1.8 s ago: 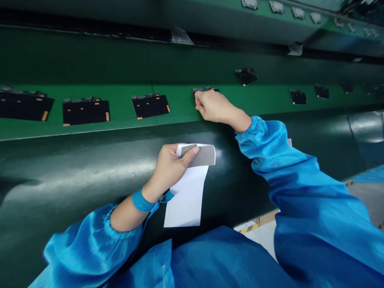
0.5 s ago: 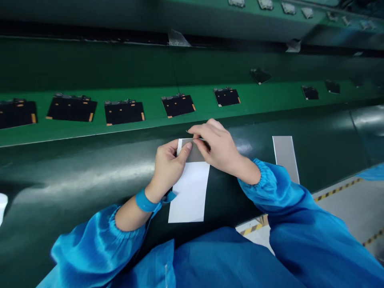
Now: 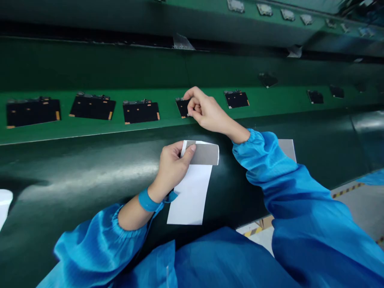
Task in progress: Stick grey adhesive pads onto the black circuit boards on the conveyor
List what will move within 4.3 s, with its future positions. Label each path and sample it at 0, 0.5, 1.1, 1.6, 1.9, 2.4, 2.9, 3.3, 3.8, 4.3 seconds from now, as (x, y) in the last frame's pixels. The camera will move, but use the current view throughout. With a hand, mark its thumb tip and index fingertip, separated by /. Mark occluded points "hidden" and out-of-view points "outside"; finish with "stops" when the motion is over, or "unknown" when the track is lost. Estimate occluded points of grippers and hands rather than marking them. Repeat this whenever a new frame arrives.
white backing sheet with grey adhesive pads: (193, 181) (193, 181) (191, 183) (190, 185) (190, 185) (191, 183) (195, 178) (202, 178) (199, 180) (196, 182)
right hand: (190, 112)/(184, 101) (195, 114)/(189, 105) (189, 104)/(189, 95) (169, 119)/(169, 121) (175, 119)/(174, 120) (184, 119)/(183, 116) (199, 140)/(198, 143) (201, 138)/(201, 144) (196, 142)/(186, 142) (185, 107)/(182, 90)

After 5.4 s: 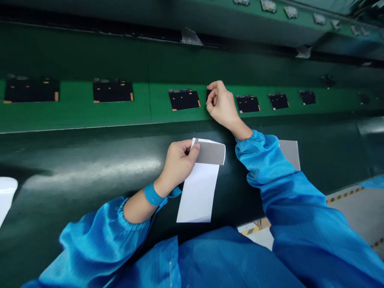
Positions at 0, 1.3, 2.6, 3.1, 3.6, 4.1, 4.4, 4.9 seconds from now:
white backing sheet with grey adhesive pads: (200, 179) (200, 179) (197, 173) (202, 180) (200, 181) (198, 175) (188, 173) (187, 175)
left hand: (200, 145)/(195, 159) (200, 146)/(194, 159) (195, 141)/(191, 143) (206, 145)/(198, 155) (207, 147)/(200, 157) (203, 143)/(193, 141) (199, 141)/(189, 143) (198, 141)/(190, 143)
right hand: (204, 101)/(204, 88) (204, 110)/(202, 111) (208, 139)/(209, 135) (209, 138)/(205, 137) (208, 138)/(209, 145) (208, 135)/(208, 124) (215, 133)/(214, 119) (215, 133)/(210, 119)

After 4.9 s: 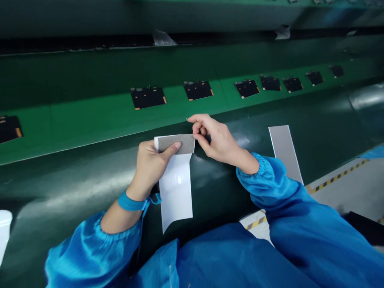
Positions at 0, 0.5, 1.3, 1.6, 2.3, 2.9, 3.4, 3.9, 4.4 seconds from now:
right hand: (198, 133)/(189, 120) (194, 96)/(195, 85) (206, 94)/(209, 84) (216, 95)/(218, 74) (184, 103)/(188, 101) (194, 100)/(198, 99) (198, 99)/(203, 92) (188, 132)/(188, 134) (189, 131)/(188, 135)

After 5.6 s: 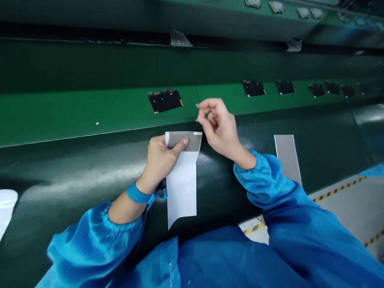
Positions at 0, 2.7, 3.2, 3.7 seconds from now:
white backing sheet with grey adhesive pads: (182, 175) (193, 136) (185, 145) (176, 155)
right hand: (199, 118)/(194, 109) (202, 119)/(217, 103) unknown

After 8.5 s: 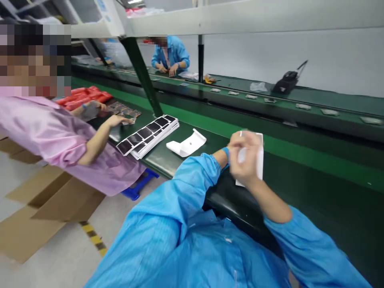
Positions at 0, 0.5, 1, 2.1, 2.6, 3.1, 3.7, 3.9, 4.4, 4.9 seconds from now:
white backing sheet with grey adhesive pads: (253, 159) hidden hidden (244, 162) (244, 162) (244, 159) (247, 167) (248, 167) (248, 171) (248, 173)
right hand: (233, 154)/(242, 136) (216, 184)/(211, 173) unknown

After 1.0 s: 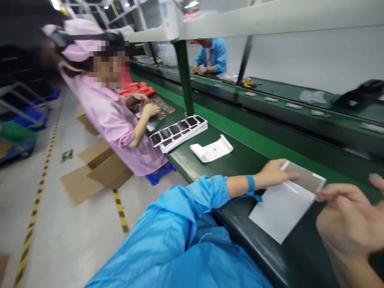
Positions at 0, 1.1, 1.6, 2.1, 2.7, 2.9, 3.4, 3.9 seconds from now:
white backing sheet with grey adhesive pads: hidden (277, 185) (277, 186) (277, 181) (280, 193) (281, 194) (280, 198) (279, 200)

